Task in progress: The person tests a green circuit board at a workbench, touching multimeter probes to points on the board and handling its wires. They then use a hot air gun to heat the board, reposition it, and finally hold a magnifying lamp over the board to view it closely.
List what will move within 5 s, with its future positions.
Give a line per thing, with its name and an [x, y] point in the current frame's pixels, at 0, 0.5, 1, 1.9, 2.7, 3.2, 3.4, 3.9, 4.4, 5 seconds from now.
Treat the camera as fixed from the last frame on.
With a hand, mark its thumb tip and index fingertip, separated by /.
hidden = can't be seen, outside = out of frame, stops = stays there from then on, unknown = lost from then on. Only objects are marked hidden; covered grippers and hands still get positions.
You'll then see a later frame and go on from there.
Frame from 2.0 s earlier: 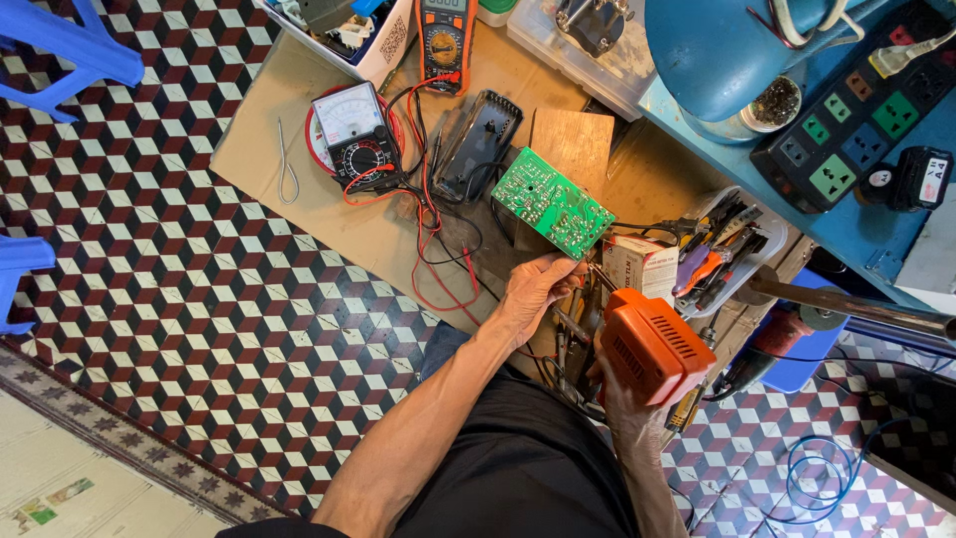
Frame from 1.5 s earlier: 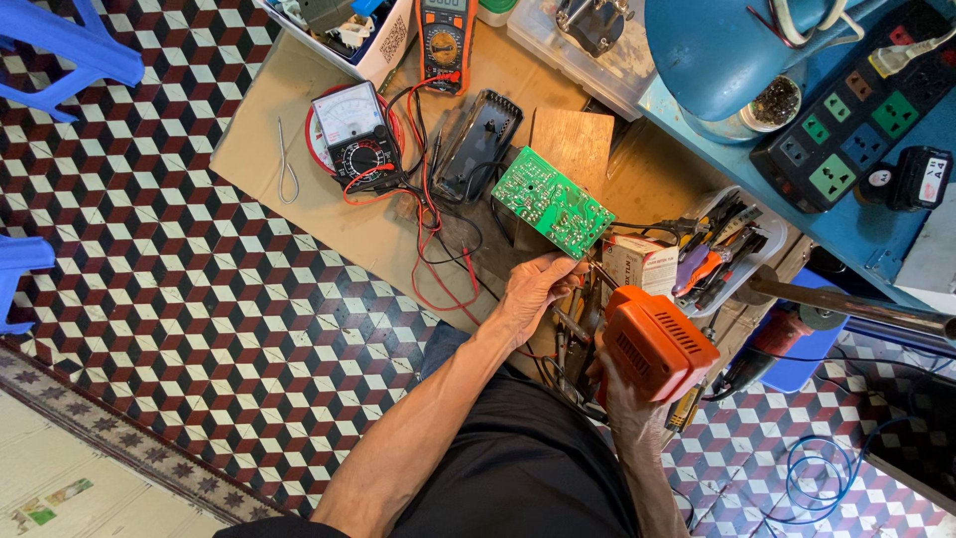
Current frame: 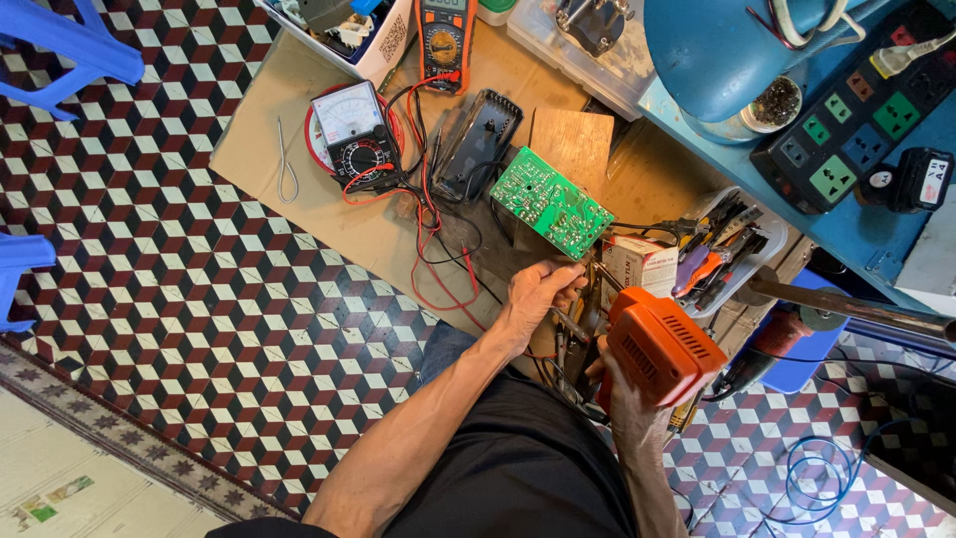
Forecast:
orange soldering gun: [663, 348] [708, 397] [695, 438] [659, 360] [666, 383] stops
red multimeter probe: [469, 269] [469, 269] [469, 269] [469, 269] [497, 336] [496, 310] [495, 296] [494, 249] [538, 226] [560, 225]
black multimeter probe: hidden hidden hidden hidden hidden hidden hidden [459, 252] [505, 218] [525, 227]
left hand: [572, 268]/[578, 277] [563, 299]/[562, 294] [563, 307]/[566, 303] [454, 297]/[452, 295] [338, 206]/[338, 208] [305, 206]/[304, 206] [295, 186]/[304, 185] [438, 201]/[446, 201] [504, 159]/[508, 167] [525, 163]/[538, 165]
right hand: [607, 347]/[616, 336] [650, 390]/[658, 374] [662, 438]/[709, 434] [650, 384]/[691, 386] [488, 338]/[498, 335] [451, 156]/[464, 164] [443, 154]/[455, 153] [465, 238]/[478, 217] [517, 216]/[519, 187] [543, 212]/[557, 184]

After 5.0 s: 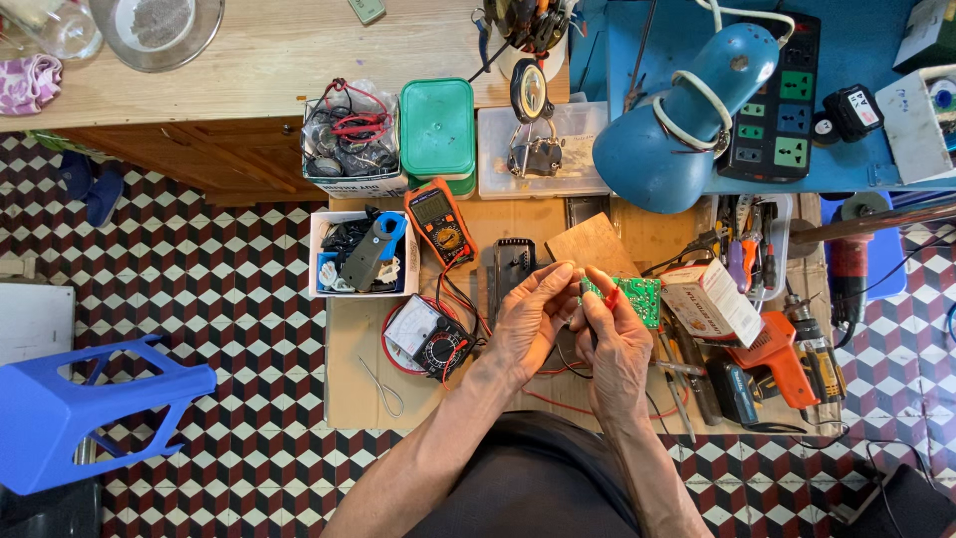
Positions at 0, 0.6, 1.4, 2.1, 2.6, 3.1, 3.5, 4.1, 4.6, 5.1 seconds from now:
red multimeter probe: [611, 299] [606, 299] [564, 330] [640, 355] [655, 354] [618, 323] [593, 325] [591, 329] hidden hidden
black multimeter probe: [589, 317] [582, 314] [548, 358] [605, 386] [616, 382] [585, 339] [568, 341] [564, 350] hidden hidden
left hand: [557, 274]/[564, 268] [557, 276]/[561, 266] [530, 311]/[533, 293] [568, 247]/[560, 239] [563, 239]/[561, 234] [552, 284]/[553, 278] [546, 290]/[549, 284] [558, 302]/[555, 284] [555, 315]/[543, 280] [556, 323]/[550, 288]
right hand: [595, 300]/[589, 273] [589, 300]/[580, 275] [555, 329]/[543, 308] [619, 358]/[608, 341] [631, 353]/[620, 336] [594, 318]/[587, 293] [574, 317]/[566, 292] [575, 322]/[569, 298] [591, 329]/[588, 297] [571, 329]/[563, 314]

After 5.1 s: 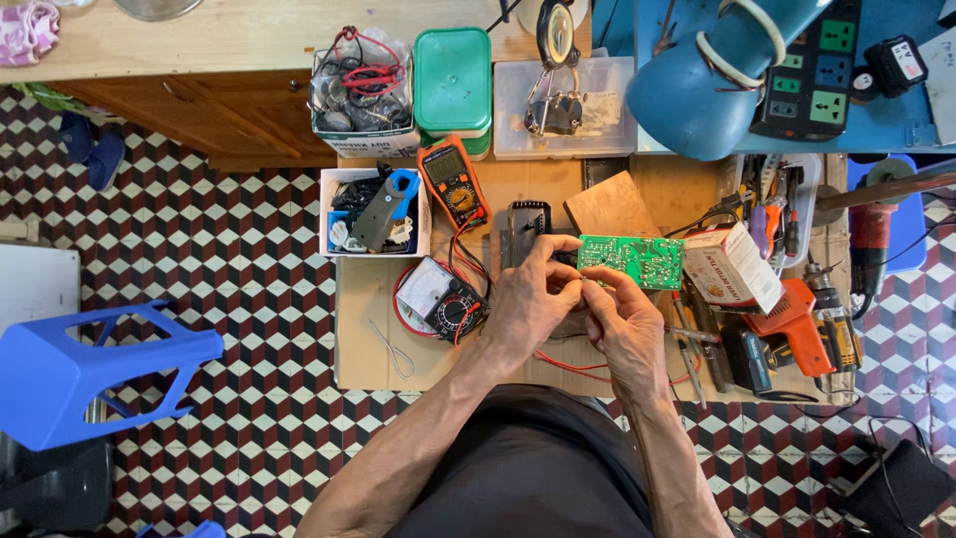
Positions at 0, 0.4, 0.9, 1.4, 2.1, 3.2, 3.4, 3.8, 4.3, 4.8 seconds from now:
red multimeter probe: hidden hidden hidden hidden hidden [596, 299] [596, 299] [594, 330] [578, 332] [584, 334]
black multimeter probe: hidden hidden hidden hidden [544, 327] hidden hidden [560, 282] stops
left hand: [577, 281]/[572, 245] [578, 282]/[571, 247] [574, 280]/[565, 250] [573, 281]/[565, 251] [555, 285]/[562, 277] [553, 303]/[563, 297] [554, 301]/[563, 296] [547, 281]/[551, 280] [550, 278]/[550, 277] [552, 282]/[557, 282]
right hand: [592, 287]/[583, 273] [595, 287]/[583, 274] [593, 284]/[582, 271] [592, 282]/[582, 270] [602, 283]/[599, 279] [576, 301]/[585, 282] [576, 300]/[584, 281] [594, 287]/[576, 276] [565, 293]/[565, 281] [572, 294]/[571, 284]

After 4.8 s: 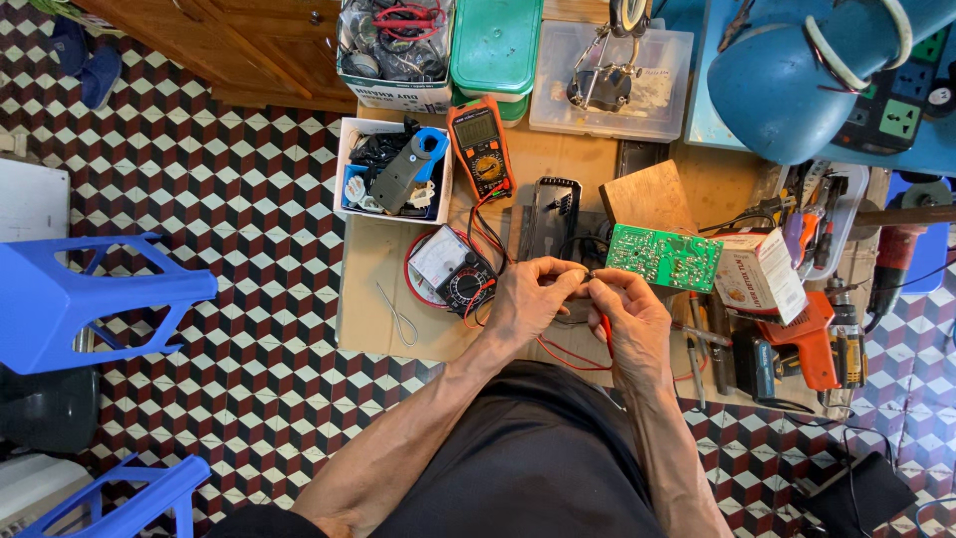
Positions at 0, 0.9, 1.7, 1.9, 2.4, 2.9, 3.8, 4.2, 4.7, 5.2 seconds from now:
red multimeter probe: [606, 329] [605, 332] [581, 363] [591, 384] hidden hidden [583, 296] stops
black multimeter probe: [583, 278] hidden [512, 263] [495, 211] hidden hidden hidden hidden hidden hidden
left hand: [578, 271]/[581, 271] [570, 280]/[573, 278] [513, 231]/[513, 241] [514, 203]/[516, 211] [519, 243]/[523, 251] [517, 249]/[517, 240] [695, 336]/[700, 345] [766, 345]/[759, 341] [729, 350]/[717, 325] [733, 361]/[718, 339]
right hand: [599, 286]/[597, 275] [593, 291]/[591, 281] [576, 318]/[572, 299] [589, 343]/[582, 328] [523, 323]/[527, 299] [546, 265]/[535, 256] [707, 356]/[687, 346] [786, 361]/[758, 358] [872, 294]/[869, 292] [866, 269]/[855, 267]

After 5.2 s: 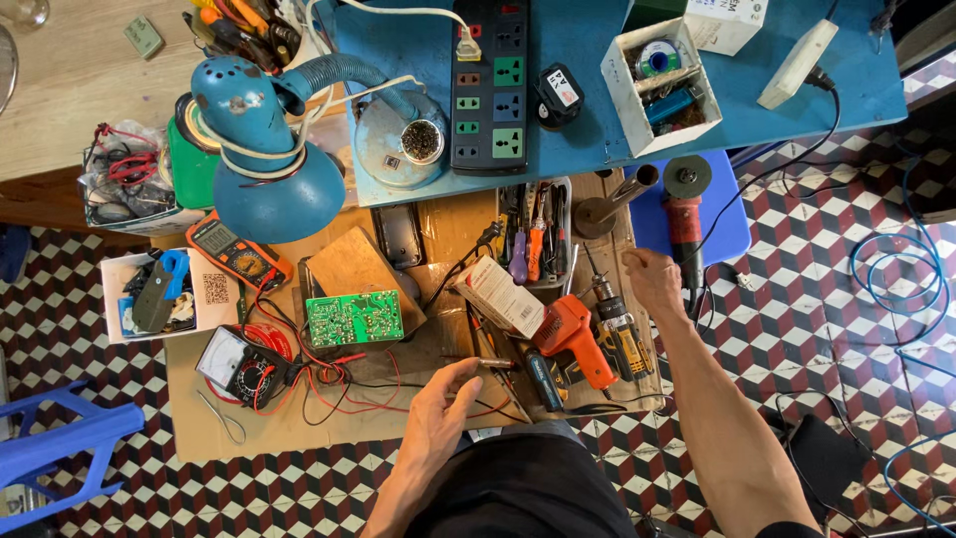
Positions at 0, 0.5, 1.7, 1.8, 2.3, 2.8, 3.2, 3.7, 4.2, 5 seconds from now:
left hand: [475, 383]/[472, 362] [487, 278]/[494, 265] [513, 231]/[539, 262] [509, 240]/[539, 265] [627, 281]/[621, 266] [673, 341]/[687, 348] [668, 339]/[656, 322] [647, 270]/[645, 252] [773, 174]/[697, 136] [686, 97]/[651, 92]
right hand: [626, 252]/[625, 250] [639, 251]/[682, 198] [576, 257]/[615, 198] [584, 256]/[627, 196] [672, 274]/[697, 228] [696, 332]/[698, 302] [680, 325]/[674, 304] [714, 230]/[704, 214] outside outside

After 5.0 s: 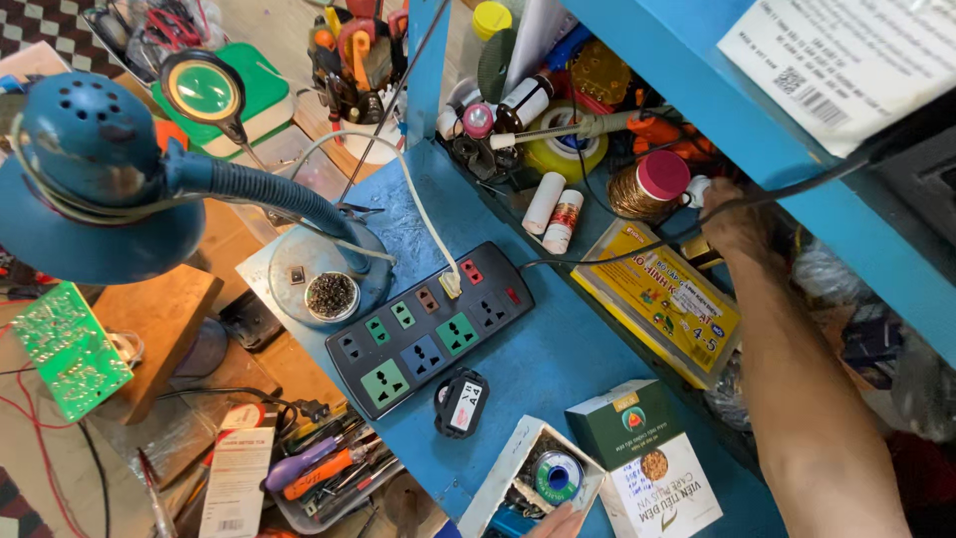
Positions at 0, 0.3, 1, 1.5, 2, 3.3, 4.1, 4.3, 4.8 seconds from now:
white pill bottle with red label and flip lid: [698, 191] [700, 189] [754, 250] outside outside outside outside outside [18, 308]
left hand: [586, 524]/[573, 479] [579, 507]/[571, 471] outside/[591, 527] outside outside outside outside outside [50, 327]/[39, 272]
right hand: [703, 180]/[708, 180] [686, 207]/[717, 171] [779, 239]/[783, 237] outside outside outside [410, 524]/[429, 520] [406, 525]/[422, 522] outside

